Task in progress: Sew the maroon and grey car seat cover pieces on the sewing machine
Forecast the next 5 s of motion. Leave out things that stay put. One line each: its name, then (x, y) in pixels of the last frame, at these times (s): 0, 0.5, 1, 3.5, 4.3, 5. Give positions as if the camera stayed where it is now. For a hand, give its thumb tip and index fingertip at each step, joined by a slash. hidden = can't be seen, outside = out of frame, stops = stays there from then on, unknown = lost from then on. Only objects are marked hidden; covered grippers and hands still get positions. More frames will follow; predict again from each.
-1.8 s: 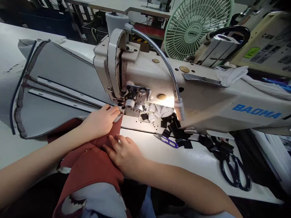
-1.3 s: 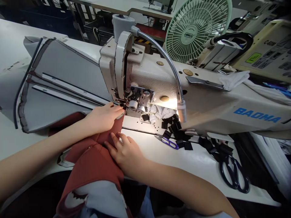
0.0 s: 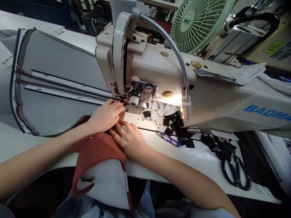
maroon and grey car seat cover: (76, 102) (76, 101) (76, 100) (87, 99) (98, 138) (95, 140)
left hand: (116, 112)/(121, 112) (117, 112)/(122, 111) (113, 120)/(117, 121) (110, 123)/(117, 121) unknown
right hand: (116, 136)/(110, 128) (117, 135)/(110, 128) (118, 133)/(115, 128) (122, 130)/(120, 126) (126, 120)/(122, 116) (124, 120)/(119, 114)

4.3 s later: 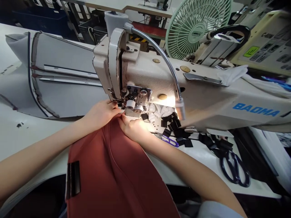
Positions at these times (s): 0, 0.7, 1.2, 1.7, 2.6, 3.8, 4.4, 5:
maroon and grey car seat cover: (98, 142) (94, 144) (94, 140) (77, 144) (60, 154) (40, 140) (50, 137) (64, 122)
right hand: (124, 123)/(121, 119) (123, 124)/(118, 118) (123, 126)/(116, 123) (119, 127)/(116, 122) (111, 135)/(113, 129) (84, 192)/(86, 181) (97, 184)/(97, 176) (105, 159)/(104, 153)

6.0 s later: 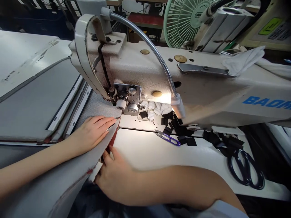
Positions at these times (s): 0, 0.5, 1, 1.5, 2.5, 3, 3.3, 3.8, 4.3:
left hand: (106, 130)/(116, 122) (110, 124)/(117, 118) (111, 119)/(119, 112) (112, 119)/(120, 113) (112, 115)/(117, 110) (113, 116)/(119, 110) (112, 115)/(118, 110) (110, 115)/(117, 112) (111, 122)/(120, 114)
right hand: (99, 177)/(99, 173) (101, 173)/(102, 169) (104, 166)/(102, 163) (102, 165)/(98, 160) (103, 158)/(101, 155) (105, 158)/(100, 155) (104, 157)/(101, 156) (104, 156)/(104, 158) (104, 159)/(105, 158)

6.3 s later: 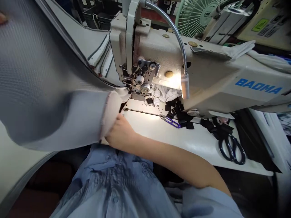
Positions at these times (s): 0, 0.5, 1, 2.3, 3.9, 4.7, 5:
maroon and grey car seat cover: (61, 79) (70, 96) (72, 92) (80, 82) (75, 77) (78, 77) (79, 78)

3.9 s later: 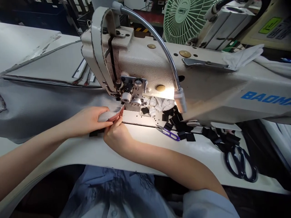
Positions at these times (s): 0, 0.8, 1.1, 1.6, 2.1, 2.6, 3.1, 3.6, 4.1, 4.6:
maroon and grey car seat cover: (55, 94) (59, 93) (60, 94) (60, 92) (63, 93) (60, 92) (66, 92) stops
left hand: (114, 120)/(108, 119) (116, 118)/(120, 113) (114, 119)/(118, 113) (119, 115)/(120, 109) stops
right hand: (112, 127)/(111, 121) (110, 133)/(110, 128) (111, 132)/(112, 129) (112, 129)/(112, 125) (112, 128)/(112, 124) (113, 126)/(112, 121) (115, 123)/(111, 117) (115, 125)/(114, 123) (115, 123)/(113, 121) (116, 121)/(113, 115)

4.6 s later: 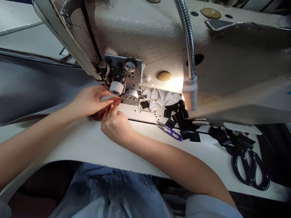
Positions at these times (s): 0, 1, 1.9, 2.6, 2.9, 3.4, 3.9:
maroon and grey car seat cover: (45, 79) (41, 78) (38, 75) (40, 76) (38, 79) (42, 77) (40, 75)
left hand: (111, 101)/(115, 97) (109, 104)/(112, 104) (96, 114)/(107, 98) (105, 110)/(115, 107) (103, 108)/(114, 108) (104, 106)/(117, 103) (105, 102)/(116, 104)
right hand: (110, 116)/(107, 109) (111, 117)/(111, 118) (109, 114)/(112, 112) (112, 122)/(113, 122) (111, 123)/(112, 128) (113, 118)/(113, 122) (111, 119)/(112, 124)

